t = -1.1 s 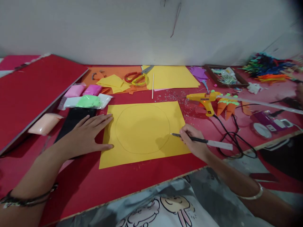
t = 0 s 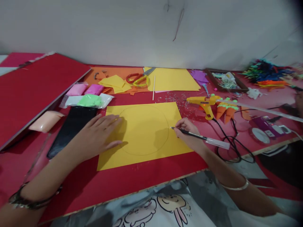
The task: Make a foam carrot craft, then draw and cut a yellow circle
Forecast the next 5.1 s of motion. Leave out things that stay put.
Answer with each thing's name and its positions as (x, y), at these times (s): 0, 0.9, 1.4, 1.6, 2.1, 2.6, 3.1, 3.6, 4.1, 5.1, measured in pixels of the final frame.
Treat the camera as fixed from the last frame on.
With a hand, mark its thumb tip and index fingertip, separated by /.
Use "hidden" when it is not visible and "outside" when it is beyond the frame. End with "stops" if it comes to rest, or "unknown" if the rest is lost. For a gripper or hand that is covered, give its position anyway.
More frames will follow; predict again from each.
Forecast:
black pen: (195, 136) (195, 137) (194, 147) (191, 158) (192, 151) (192, 152) (192, 151) (193, 148) (150, 127) (176, 64)
translucent pen cap: (218, 143) (216, 135) (217, 157) (218, 169) (218, 160) (218, 160) (218, 161) (219, 169) (160, 154) (123, 128)
left hand: (122, 142)/(122, 119) (135, 154)/(143, 134) stops
right hand: (174, 128)/(177, 128) (174, 135)/(180, 140) (171, 137)/(172, 138) (163, 148)/(168, 150) (168, 143)/(174, 147) (168, 143)/(175, 148) (170, 141)/(176, 147) (171, 132)/(176, 136) (141, 116)/(143, 114) (169, 40)/(148, 74)

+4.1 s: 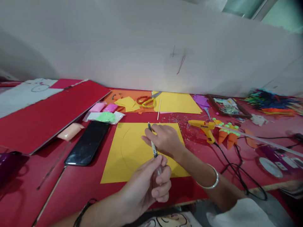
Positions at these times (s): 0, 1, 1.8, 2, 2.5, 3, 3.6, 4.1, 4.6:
black pen: (153, 145) (174, 103) (170, 133) (163, 135) (148, 165) (147, 174) (99, 133) (93, 135) (93, 135)
translucent pen cap: (160, 170) (133, 144) (142, 147) (142, 155) (127, 166) (129, 176) (95, 142) (88, 145) (88, 145)
yellow sheet with drawn circle: (141, 150) (141, 150) (141, 150) (141, 150) (141, 150) (141, 150) (141, 150) (148, 148) (150, 148)
left hand: (163, 156)/(166, 166) (143, 143)/(145, 145) (146, 149)/(149, 144) (147, 153)/(151, 142) (139, 166)/(138, 167) (141, 171)/(139, 175) (97, 146)/(95, 135) (117, 164)/(124, 152) (118, 162)/(123, 146)
right hand: (147, 135)/(149, 133) (169, 91)/(155, 107) (154, 126)/(148, 144) (151, 130)/(142, 138) (148, 171)/(157, 166) (148, 180)/(155, 174) (175, 155)/(180, 136) (178, 152)/(181, 135) (190, 143)/(187, 141)

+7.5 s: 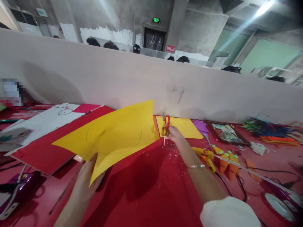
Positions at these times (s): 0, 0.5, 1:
yellow sheet with drawn circle: (115, 132) (126, 140) (123, 151)
red and yellow scissors: (165, 124) (195, 161) (187, 169)
left hand: (99, 152)/(100, 151) (110, 159)/(109, 157) (112, 169)/(113, 168)
right hand: (164, 125)/(161, 125) (186, 176)/(184, 170) (178, 180)/(179, 177)

